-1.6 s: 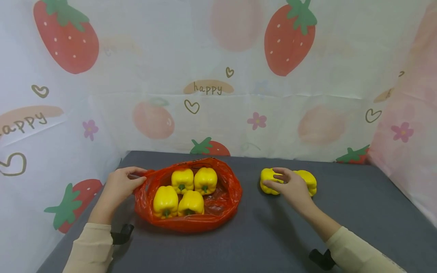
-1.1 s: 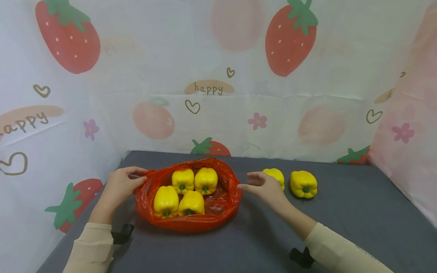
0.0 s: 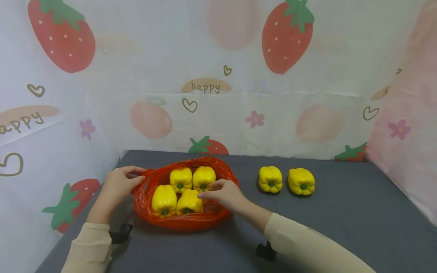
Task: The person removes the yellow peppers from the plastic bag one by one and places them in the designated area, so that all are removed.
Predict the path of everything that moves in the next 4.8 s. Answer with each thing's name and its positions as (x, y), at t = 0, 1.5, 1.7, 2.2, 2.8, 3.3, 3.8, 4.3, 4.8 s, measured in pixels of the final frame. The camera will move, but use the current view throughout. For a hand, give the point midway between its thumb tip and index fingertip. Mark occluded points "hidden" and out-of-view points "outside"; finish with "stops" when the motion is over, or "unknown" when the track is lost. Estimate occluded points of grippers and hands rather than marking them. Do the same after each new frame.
yellow bell pepper: (189, 202) (189, 202) (188, 202) (188, 202) (196, 196) (210, 193) (217, 192) (228, 187) (244, 187)
right hand: (203, 186) (189, 197) (189, 197) (189, 196) (196, 187) (207, 185) (213, 184) (224, 179) (239, 178)

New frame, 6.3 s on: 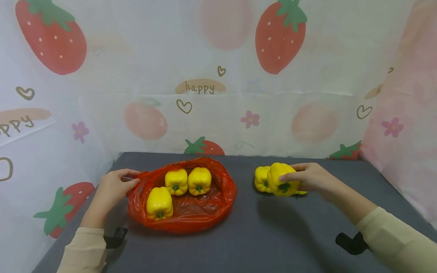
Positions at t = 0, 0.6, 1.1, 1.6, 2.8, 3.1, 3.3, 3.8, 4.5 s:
yellow bell pepper: (283, 180) (300, 176) (313, 174) (323, 173) (331, 176) (330, 178) stops
right hand: (275, 171) (293, 166) (303, 164) (314, 163) (320, 168) (321, 170) stops

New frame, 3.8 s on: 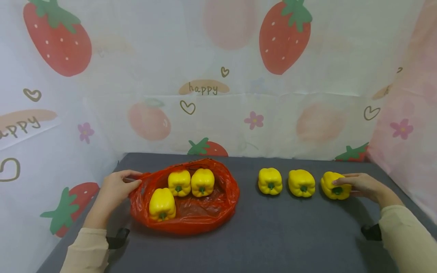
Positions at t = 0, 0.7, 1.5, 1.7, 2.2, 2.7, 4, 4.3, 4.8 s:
right hand: (326, 176) (327, 174) (325, 161) (323, 157) (300, 153) (265, 157) (214, 172) (211, 174) (207, 173)

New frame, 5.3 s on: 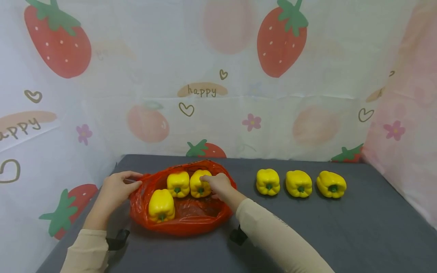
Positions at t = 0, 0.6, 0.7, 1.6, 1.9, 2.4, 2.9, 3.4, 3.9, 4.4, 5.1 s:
yellow bell pepper: (201, 184) (200, 184) (200, 184) (199, 185) (203, 187) (213, 185) (227, 188) (246, 190) (261, 203) (272, 214) (277, 220)
right hand: (203, 176) (206, 176) (207, 176) (207, 178) (210, 179) (218, 180) (231, 181) (248, 184) (261, 198) (272, 208) (279, 214)

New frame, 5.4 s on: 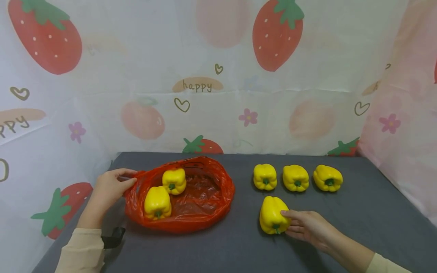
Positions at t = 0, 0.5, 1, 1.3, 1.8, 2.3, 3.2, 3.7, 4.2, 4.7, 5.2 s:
right hand: (276, 208) (275, 209) (275, 209) (277, 206) (273, 182) (243, 175) (211, 170) (193, 169) (188, 172) (185, 174) (183, 173)

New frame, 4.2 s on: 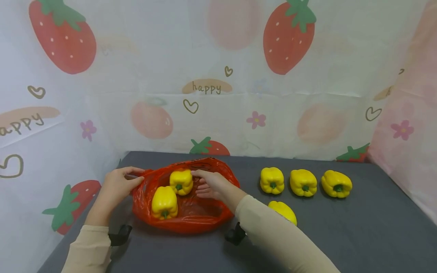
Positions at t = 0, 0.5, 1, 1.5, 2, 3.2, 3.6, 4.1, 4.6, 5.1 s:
yellow bell pepper: (181, 182) (181, 182) (181, 182) (181, 182) (184, 184) (199, 187) (209, 192) (216, 191) (231, 187) (250, 183)
right hand: (195, 173) (192, 175) (189, 174) (189, 174) (191, 175) (205, 180) (215, 185) (224, 184) (238, 180) (255, 178)

